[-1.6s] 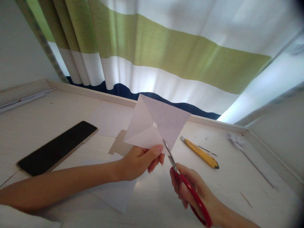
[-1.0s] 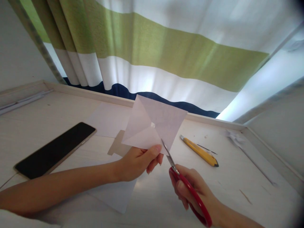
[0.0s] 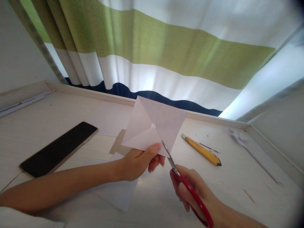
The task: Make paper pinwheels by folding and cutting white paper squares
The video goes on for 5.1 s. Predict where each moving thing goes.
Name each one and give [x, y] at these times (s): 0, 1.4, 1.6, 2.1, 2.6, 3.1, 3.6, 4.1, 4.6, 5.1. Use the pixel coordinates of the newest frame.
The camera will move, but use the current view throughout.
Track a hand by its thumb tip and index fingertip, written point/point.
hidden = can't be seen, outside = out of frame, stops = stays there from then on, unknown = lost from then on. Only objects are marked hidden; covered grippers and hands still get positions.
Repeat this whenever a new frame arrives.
creased white paper square: [153, 126] [155, 128] [155, 128] [155, 129] [156, 130] [156, 131] stops
left hand: [159, 144]/[159, 166] [161, 146]/[156, 170] [161, 146]/[158, 172] [162, 148]/[159, 173] [162, 149]/[157, 174] [163, 150]/[155, 175] [162, 150]/[155, 175] [163, 151]/[153, 174] stops
right hand: [175, 188]/[176, 192] [174, 186]/[179, 191] [176, 187]/[174, 190] [176, 189]/[173, 189] [176, 191]/[179, 190] [177, 186]/[176, 190] [176, 183]/[179, 192] [175, 184]/[179, 191] [176, 195]/[176, 191] [174, 184]/[177, 191]

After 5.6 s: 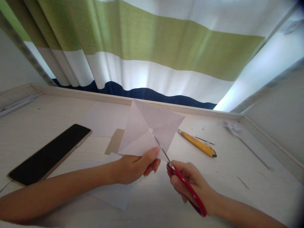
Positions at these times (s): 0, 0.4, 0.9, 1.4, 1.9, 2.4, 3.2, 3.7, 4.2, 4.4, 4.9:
creased white paper square: [150, 130] [142, 123] [157, 135] [159, 154] [169, 132] [160, 142] [142, 121] [143, 122] stops
red-handled scissors: [177, 173] [176, 174] [203, 133] [185, 145] [196, 140] [185, 151] [179, 171] [179, 172] [179, 172] [179, 172] [179, 174]
left hand: [158, 149]/[148, 173] [152, 140]/[144, 165] [152, 150]/[140, 155] [147, 170]/[146, 172] [166, 170]/[152, 167] [167, 160]/[159, 176] [152, 137]/[156, 158] [154, 139]/[156, 160] stops
right hand: [168, 179]/[175, 186] [163, 183]/[175, 186] [196, 135]/[191, 137] [175, 157]/[180, 159] [181, 147]/[188, 160] [170, 159]/[177, 160] [177, 179]/[166, 182] [178, 178]/[167, 184] [178, 177]/[168, 184] [177, 178]/[168, 185] [176, 179]/[175, 190]

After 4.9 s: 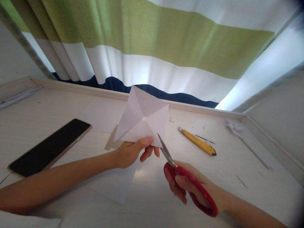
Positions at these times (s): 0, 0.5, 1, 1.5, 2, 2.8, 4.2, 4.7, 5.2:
creased white paper square: [144, 119] [144, 119] [145, 120] [144, 121] [145, 121] [146, 123] [147, 126] stops
left hand: [153, 137]/[155, 158] [153, 138]/[155, 159] [154, 138]/[156, 161] [154, 138]/[155, 162] [153, 138]/[155, 161] [156, 141]/[157, 163] [157, 144]/[155, 167] stops
right hand: [175, 175]/[173, 187] [175, 178]/[174, 189] [171, 180]/[175, 189] [169, 179]/[174, 188] [170, 176]/[175, 186] [171, 176]/[174, 186] [170, 175]/[170, 184] [170, 175]/[173, 183] [170, 177]/[172, 181]

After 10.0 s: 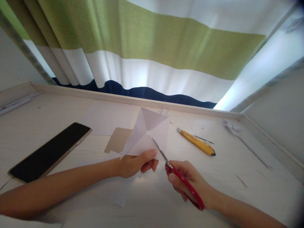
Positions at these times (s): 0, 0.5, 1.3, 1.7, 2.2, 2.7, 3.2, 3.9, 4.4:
creased white paper square: [148, 132] [142, 124] [159, 141] [161, 136] [162, 134] [159, 137] [146, 121] [137, 114] [144, 120]
red-handled scissors: [174, 170] [174, 170] [191, 143] [192, 146] [187, 147] [185, 151] [178, 163] [173, 168] [173, 166]
left hand: [159, 150]/[150, 171] [151, 142]/[144, 163] [152, 152]/[139, 163] [167, 157]/[161, 163] [158, 145]/[148, 162] [164, 161]/[164, 175] [155, 140]/[155, 158] [149, 133]/[146, 152] [154, 140]/[151, 159]
right hand: [166, 177]/[174, 185] [163, 176]/[173, 181] [175, 152]/[180, 148] [175, 150]/[181, 149] [172, 154]/[177, 154] [170, 158]/[174, 160] [177, 172]/[169, 169] [165, 176]/[166, 177] [166, 171]/[166, 177]

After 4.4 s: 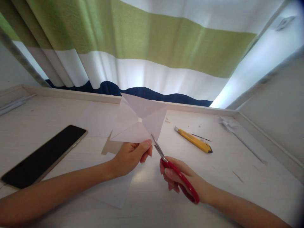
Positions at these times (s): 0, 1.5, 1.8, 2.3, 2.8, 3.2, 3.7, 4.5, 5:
right hand: [163, 170]/[163, 176] [164, 170]/[165, 177] [164, 170]/[165, 178] [164, 169]/[165, 177] [165, 169]/[166, 178] [165, 170]/[167, 178] [164, 169]/[167, 178] [166, 169]/[167, 181] [165, 170]/[168, 182]

